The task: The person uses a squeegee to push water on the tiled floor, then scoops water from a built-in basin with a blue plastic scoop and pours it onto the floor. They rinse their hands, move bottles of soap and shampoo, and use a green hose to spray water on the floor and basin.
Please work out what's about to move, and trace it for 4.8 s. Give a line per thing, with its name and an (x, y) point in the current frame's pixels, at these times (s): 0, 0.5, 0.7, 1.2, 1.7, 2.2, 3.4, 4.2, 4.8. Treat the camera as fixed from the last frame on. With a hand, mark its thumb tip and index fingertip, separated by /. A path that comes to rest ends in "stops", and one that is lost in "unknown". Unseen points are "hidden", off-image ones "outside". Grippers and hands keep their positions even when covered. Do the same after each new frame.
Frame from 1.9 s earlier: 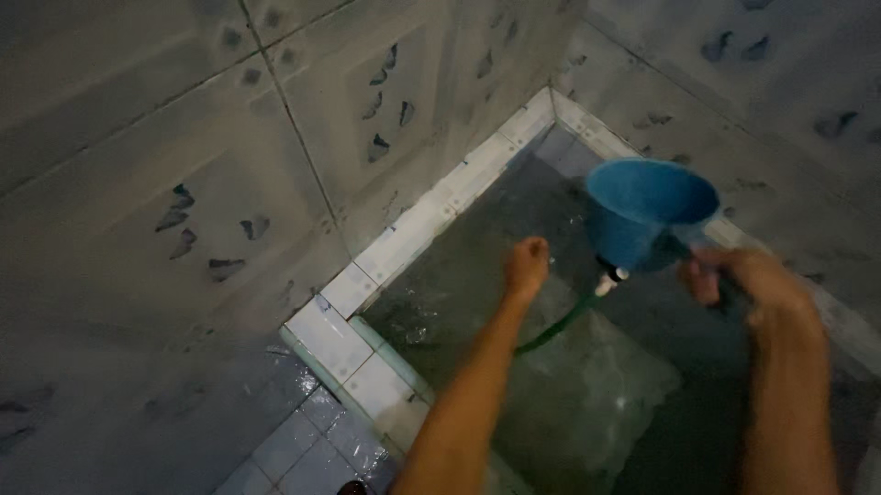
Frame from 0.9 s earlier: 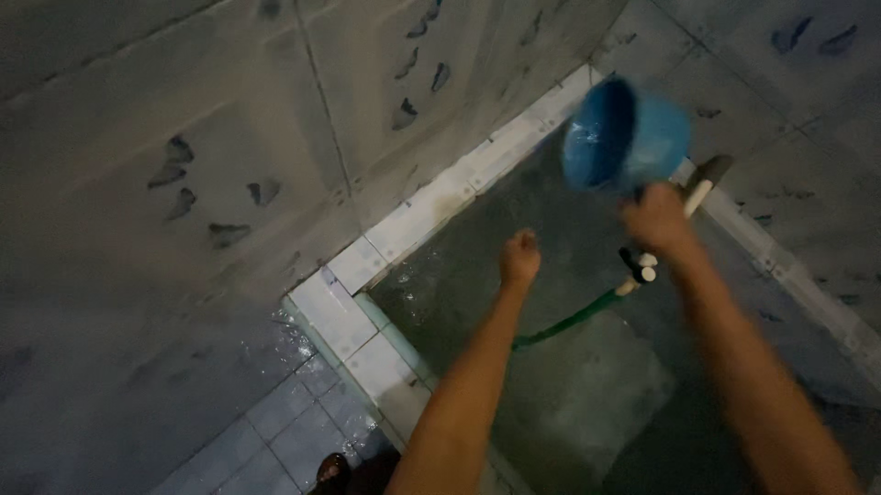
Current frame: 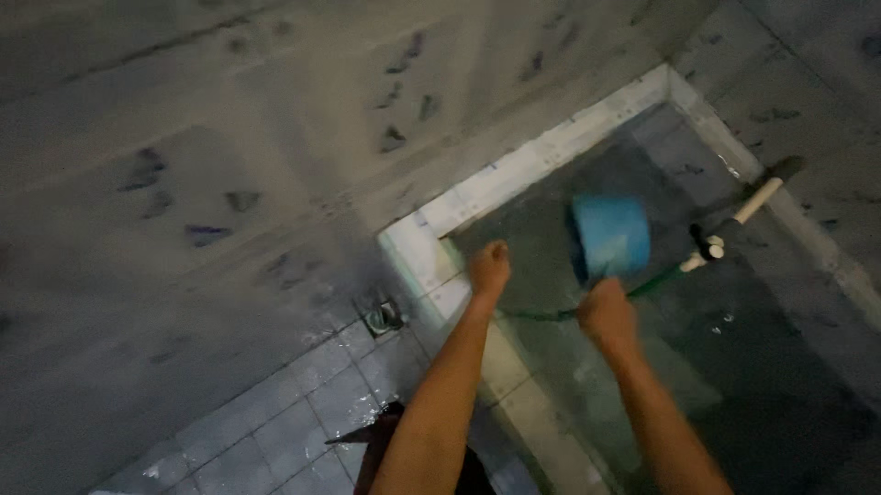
blue plastic scoop: (610, 238) (547, 272) (527, 267) (527, 251) (551, 313) (575, 277) (808, 214) outside outside
left hand: (504, 244)/(503, 241) (490, 281)/(494, 264) (477, 284)/(489, 263) (443, 290)/(444, 251) (483, 306)/(483, 278) (520, 282)/(517, 269) (674, 243)/(674, 248) (730, 322)/(723, 327) (837, 479)/(819, 488)
right hand: (589, 301)/(603, 298) (566, 341)/(571, 350) (535, 346)/(547, 348) (526, 354)/(544, 350) (530, 367)/(543, 369) (576, 328)/(580, 351) (786, 271)/(770, 287) outside outside

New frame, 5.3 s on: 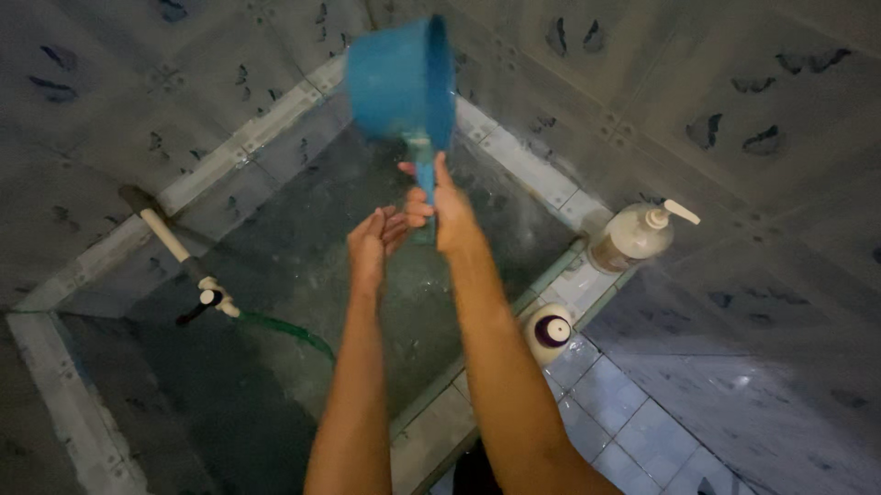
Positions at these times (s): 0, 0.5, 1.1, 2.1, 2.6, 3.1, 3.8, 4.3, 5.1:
blue plastic scoop: (401, 83) (392, 211) (370, 236) (463, 135) (495, 206) (517, 272) (492, 280) (397, 358) (423, 457)
left hand: (378, 209)/(397, 208) (338, 291)/(346, 286) (339, 291)/(344, 289) (360, 291)/(367, 290) (384, 333)/(392, 335) (405, 361)/(414, 360) (427, 397)/(435, 394) (372, 430)/(383, 425) (580, 436)/(510, 385)
right hand: (443, 156)/(402, 169) (388, 250)/(403, 249) (395, 246)/(399, 271) (468, 180)/(444, 197) (493, 266)/(456, 280) (514, 332)/(472, 337) (492, 352)/(461, 362) (438, 434)/(447, 435) outside

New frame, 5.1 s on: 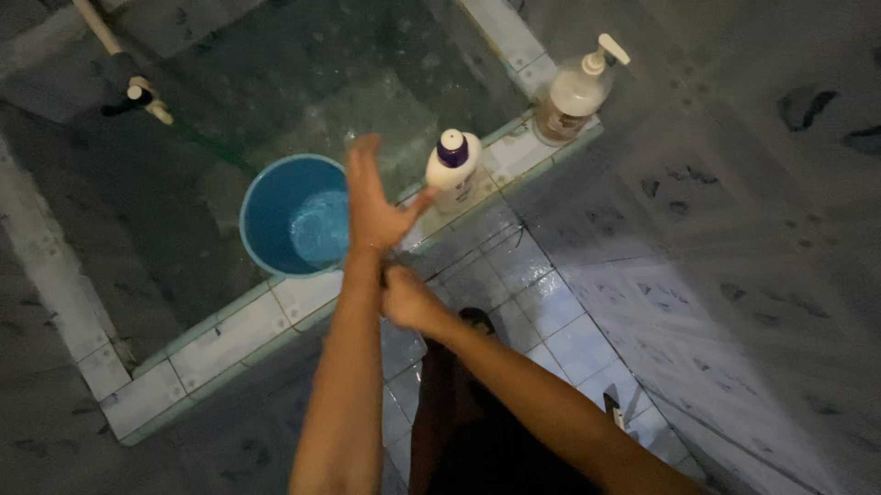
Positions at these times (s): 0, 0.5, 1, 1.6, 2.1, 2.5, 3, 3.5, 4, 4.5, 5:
blue plastic scoop: (300, 216) (302, 238) stops
white bottle with purple cap: (453, 172) (436, 171) (434, 162) (409, 144) (120, 243) (69, 487) outside outside outside outside outside
clear pump soap bottle: (573, 100) (573, 100) (573, 100) (540, 125) (264, 120) (139, 346) (125, 373) (142, 386) stops
left hand: (432, 195)/(376, 144) (459, 191)/(434, 161) (455, 183)/(430, 153) (425, 166)/(387, 144) (142, 263)/(77, 291) (68, 482)/outside outside outside outside outside outside
right hand: (370, 286)/(374, 280) (401, 287)/(402, 290) (511, 157)/(565, 142) (515, 126)/(555, 98) (222, 177)/(235, 111) (87, 418)/(65, 363) (105, 443)/(59, 403) outside outside outside (14, 408)/outside

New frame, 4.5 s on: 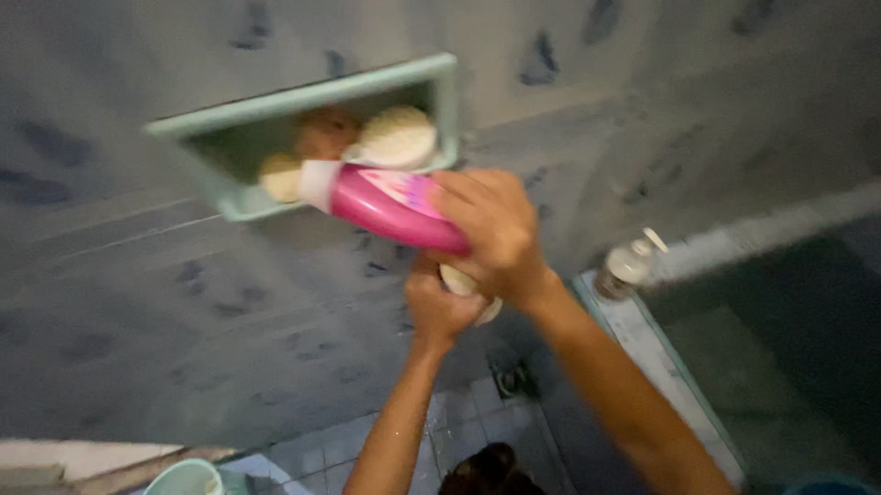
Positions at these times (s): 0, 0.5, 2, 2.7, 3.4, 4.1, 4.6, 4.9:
blue plastic scoop: (823, 487) (823, 487) (823, 487) (823, 487) (823, 487) (823, 487) outside outside
white bottle with purple cap: (468, 286) (622, 291) (744, 356) (692, 339) (745, 259) (755, 271) stops
pink shampoo bottle: (392, 206) (802, 286) (700, 280) stops
left hand: (497, 274)/(456, 240) (634, 304)/(599, 275) (728, 375)/(714, 324) (692, 365)/(686, 321) (661, 361)/(666, 334) (733, 450)/(741, 444) outside outside
right hand: (430, 248)/(444, 200) (766, 298)/(808, 288) (712, 377)/(734, 348) (677, 368)/(689, 332) (720, 278)/(745, 262) (795, 444)/(855, 455) outside outside

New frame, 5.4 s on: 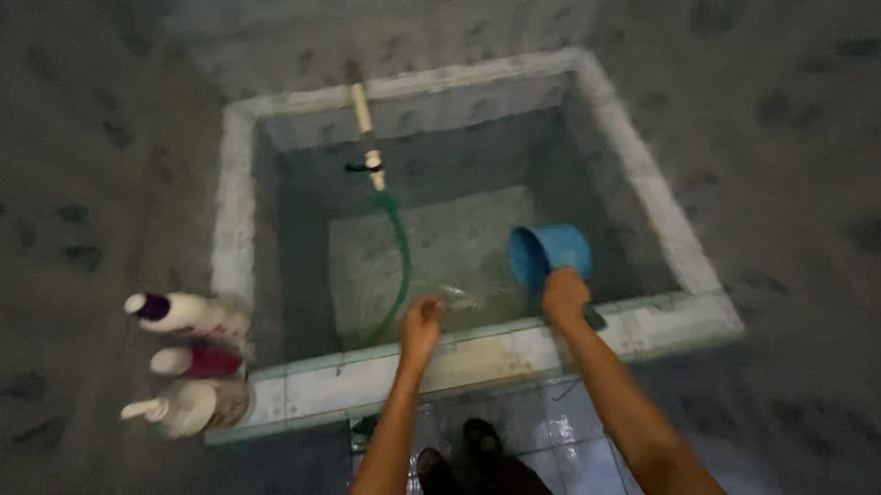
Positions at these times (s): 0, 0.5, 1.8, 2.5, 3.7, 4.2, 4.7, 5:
blue plastic scoop: (549, 256) (504, 165) stops
green hose: (405, 261) (396, 245) (408, 245) (396, 240) (335, 332) (306, 327) stops
black tap handle: (361, 168) (361, 168) (361, 168) (361, 168) (361, 168) (315, 180) stops
left hand: (435, 308)/(436, 304) (401, 279)/(402, 281) (416, 280)/(425, 288) (385, 294)/(401, 300) (258, 307)/(282, 311) (230, 294)/(256, 303) (236, 284)/(259, 292) (234, 284)/(258, 292)
right hand: (547, 287)/(560, 285) (515, 285)/(534, 259) (419, 286)/(420, 293) (406, 272)/(409, 295) (367, 242)/(374, 228) (315, 183)/(320, 181) (318, 182)/(324, 183) (306, 183)/(320, 182)

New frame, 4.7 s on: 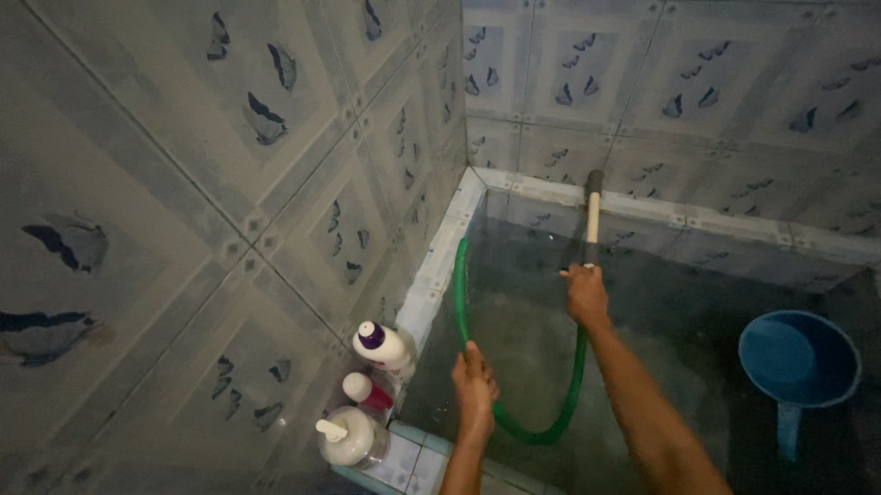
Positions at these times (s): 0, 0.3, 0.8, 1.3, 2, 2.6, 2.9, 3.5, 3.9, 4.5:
green hose: (520, 435) (521, 433) (524, 437) (532, 466) (539, 451) outside outside outside outside outside
black tap handle: (571, 272) (571, 271) (574, 283) (579, 305) (589, 355) stops
left hand: (470, 343)/(481, 361) (469, 342)/(480, 360) (470, 340)/(482, 359) (486, 365)/(500, 380) (545, 480)/(558, 488) outside outside outside outside outside
right hand: (569, 275)/(572, 278) (559, 272)/(571, 275) (561, 289)/(572, 293) (553, 290)/(567, 289) (501, 297)/(497, 332) (539, 358)/(540, 410) (523, 371)/(526, 398) (506, 396)/(509, 407) (475, 430)/(488, 442) outside

